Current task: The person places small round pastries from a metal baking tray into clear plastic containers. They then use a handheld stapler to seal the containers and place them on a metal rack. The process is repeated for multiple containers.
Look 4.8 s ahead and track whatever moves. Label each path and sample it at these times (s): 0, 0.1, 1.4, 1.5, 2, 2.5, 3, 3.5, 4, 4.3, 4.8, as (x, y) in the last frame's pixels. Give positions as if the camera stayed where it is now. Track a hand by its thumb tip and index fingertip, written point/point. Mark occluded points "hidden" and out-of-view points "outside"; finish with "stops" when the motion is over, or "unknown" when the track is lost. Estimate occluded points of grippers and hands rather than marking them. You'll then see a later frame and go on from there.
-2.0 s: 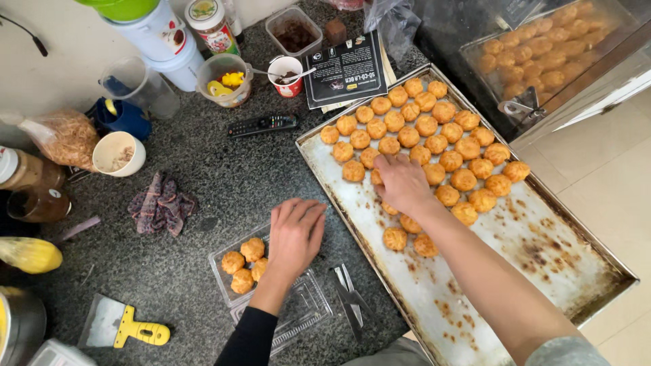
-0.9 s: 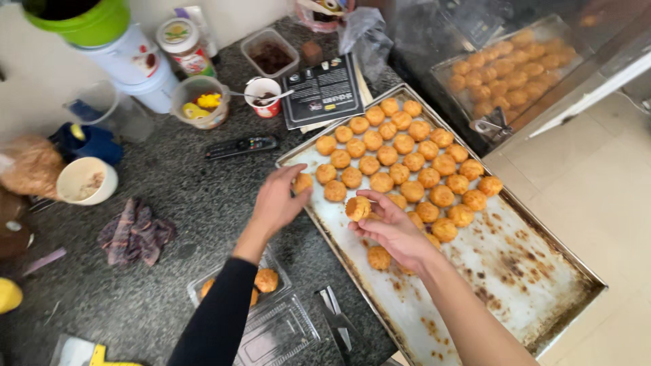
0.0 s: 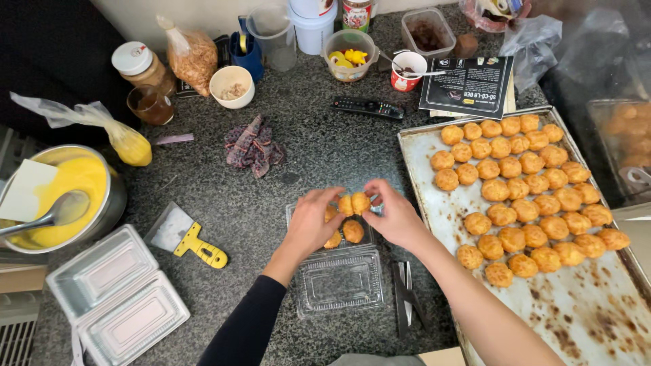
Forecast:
clear plastic clamshell container: (336, 254) (336, 254) (342, 269) (335, 275) (292, 330) (299, 316) (353, 348) (358, 347) (357, 347) (353, 343) (345, 314)
black handheld stapler: (406, 296) (406, 296) (424, 308) (429, 314) (408, 324) (447, 348) outside outside outside outside outside
small round golden pastry: (346, 205) (344, 207) (358, 241) (358, 241) (358, 241) hidden hidden hidden hidden hidden hidden
small round golden pastry: (360, 203) (357, 205) (372, 242) (372, 242) (372, 242) hidden hidden hidden hidden hidden hidden
left hand: (343, 217)/(342, 190) (343, 218)/(341, 199) (352, 346)/(354, 341) (340, 347)/(343, 342) (244, 364)/(246, 343) (313, 334)/(302, 298) outside/(371, 352) outside/(373, 352) outside/(373, 351) outside/(368, 341) (324, 354)/(310, 323)
right hand: (364, 213)/(368, 188) (363, 212)/(365, 195) (411, 331)/(439, 325) (425, 328)/(422, 332) (406, 349)/(383, 327) (429, 365)/(415, 355) outside outside outside outside outside

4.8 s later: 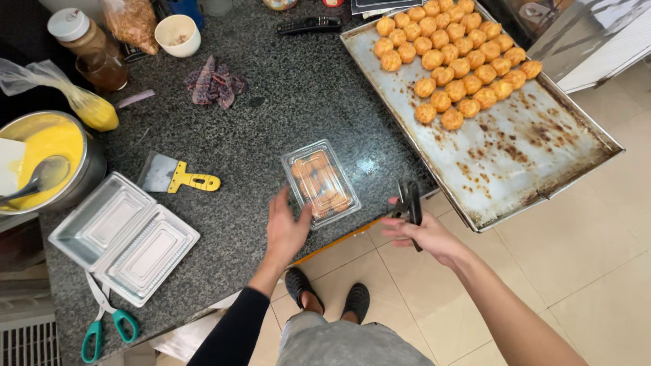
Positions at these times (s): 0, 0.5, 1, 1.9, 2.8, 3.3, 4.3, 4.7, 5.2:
clear plastic clamshell container: (320, 184) (324, 184) (326, 184) (322, 181) (290, 205) (292, 213) (282, 216) (265, 206) (240, 212)
black handheld stapler: (410, 208) (381, 219) (361, 236) (387, 231) (391, 200) (353, 224) (343, 229) (350, 201) (318, 173)
left hand: (308, 206)/(290, 190) (340, 224)/(341, 232) (340, 222)/(342, 231) (335, 223)/(336, 230) (330, 184)/(331, 184) (339, 206)/(337, 207) (325, 203)/(324, 204) (303, 177)/(301, 181) (252, 188)/(237, 189)
right hand: (397, 220)/(390, 202) (377, 226)/(383, 242) (368, 229)/(373, 253) (375, 238)/(384, 238) (382, 212)/(384, 220) (362, 219)/(372, 244) (347, 228)/(359, 247) (345, 215)/(355, 219) (322, 185)/(334, 166)

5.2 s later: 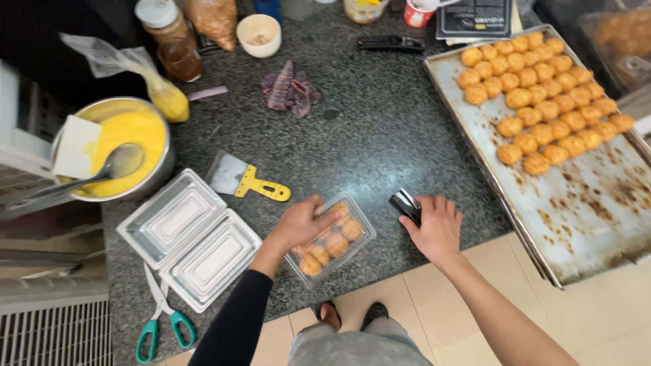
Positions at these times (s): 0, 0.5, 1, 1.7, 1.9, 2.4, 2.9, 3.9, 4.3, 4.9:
clear plastic clamshell container: (328, 239) (242, 272) outside hidden hidden hidden hidden hidden hidden hidden
clear plastic clamshell container: (190, 239) (190, 239) (190, 239) (190, 239) (190, 239) (190, 239) (190, 239) (190, 239) (190, 239) (144, 235)
black handheld stapler: (408, 208) (382, 196) stops
left hand: (340, 215)/(320, 212) (202, 256)/(201, 248) outside unknown
right hand: (403, 219)/(417, 200) (273, 272)/(265, 244) outside unknown

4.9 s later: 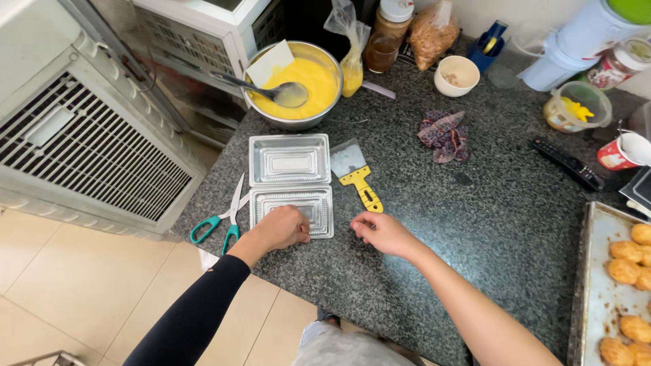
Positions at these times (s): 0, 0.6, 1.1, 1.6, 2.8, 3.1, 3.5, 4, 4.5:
clear plastic clamshell container: (290, 186) (293, 181) (485, 144) (561, 267) (503, 260) (504, 257) (528, 257) stops
small round golden pastry: (641, 342) (641, 342) (641, 342) (641, 342) (509, 229) (506, 228) (537, 224) (520, 229) (511, 230)
small round golden pastry: (624, 270) (624, 270) (624, 270) (624, 270) (624, 270) (624, 270) (624, 282) (618, 269) (519, 245)
left hand: (306, 241)/(303, 233) (305, 212)/(308, 201) (410, 177)/(429, 160) (522, 325)/(528, 322) (477, 230)/(478, 215) (486, 227)/(483, 212) (556, 223)/(557, 208) (525, 228)/(527, 218) (513, 237)/(518, 224)
right hand: (354, 226)/(354, 228) (322, 246)/(315, 225) (401, 216)/(404, 206) outside (503, 234)/(513, 223) (504, 234)/(514, 220) (635, 281)/outside (616, 266)/(635, 265) (519, 248)/(528, 239)

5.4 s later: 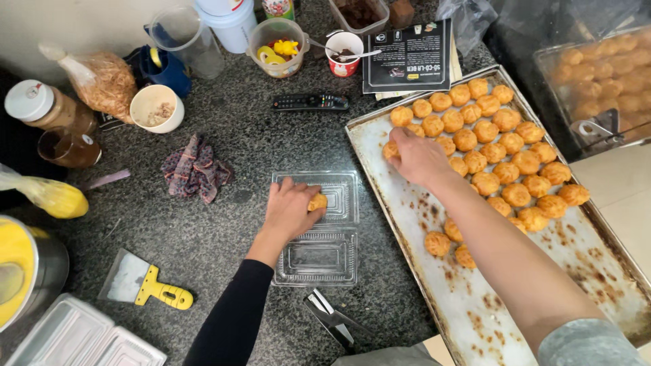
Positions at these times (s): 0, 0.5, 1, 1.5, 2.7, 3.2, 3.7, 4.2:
small round golden pastry: (392, 150) (342, 204) (339, 209) stops
small round golden pastry: (422, 155) (422, 155) (422, 155) (417, 160) (294, 188) stops
small round golden pastry: (401, 116) (401, 116) (401, 116) (401, 116) (401, 116) (401, 116) (401, 118) (331, 175)
left hand: (323, 213)/(318, 191) (320, 215)/(316, 200) (321, 217)/(316, 199) (315, 210)/(311, 190) (273, 213)/(274, 200) (323, 175)/(324, 163) (322, 168)/(321, 156) (320, 208)/(317, 185)
right hand: (390, 159)/(396, 139) (337, 212)/(339, 192) (343, 204)/(344, 185) (414, 165)/(421, 150) (302, 189)/(316, 187) (397, 146)/(406, 127) (396, 124)/(409, 105) (325, 178)/(334, 165)

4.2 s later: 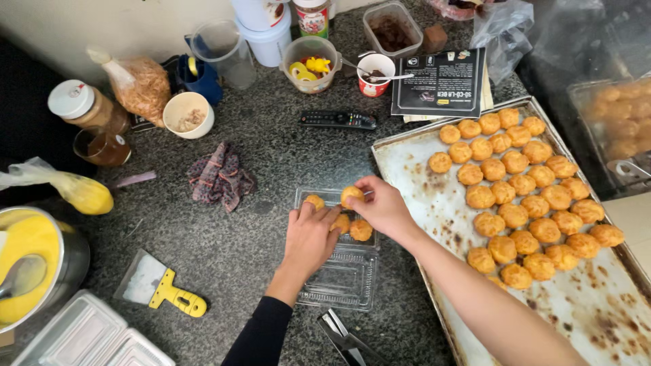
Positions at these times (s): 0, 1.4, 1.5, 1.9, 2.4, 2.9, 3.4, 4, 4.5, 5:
black handheld stapler: (346, 339) (346, 339) (346, 339) (346, 339) (346, 339) (346, 339) (346, 339) (346, 339) (346, 339) (357, 347)
small round golden pastry: (352, 196) (331, 207) stops
small round golden pastry: (439, 163) (439, 163) (443, 167) (430, 189) (381, 218) (356, 212) (351, 205) (348, 204) (350, 199) (350, 199)
small round golden pastry: (458, 275) (458, 275) (458, 275) (458, 275) (437, 242) (373, 215) (364, 205) stops
left hand: (339, 230)/(338, 206) (433, 190)/(441, 167) (446, 183)/(456, 154) (443, 203)/(449, 179) (393, 240)/(395, 212) (357, 225)/(354, 202) (346, 217)/(344, 194) (333, 218)/(336, 194) (341, 311)/(344, 292) outside/(340, 348)
right hand: (346, 199)/(355, 187) (552, 254)/(549, 248) (559, 264)/(556, 258) (496, 297)/(499, 269) (438, 258)/(442, 230) (372, 231)/(376, 204) (366, 217)/(370, 198) (365, 219)/(364, 200) (393, 242)/(389, 254) outside/(365, 342)

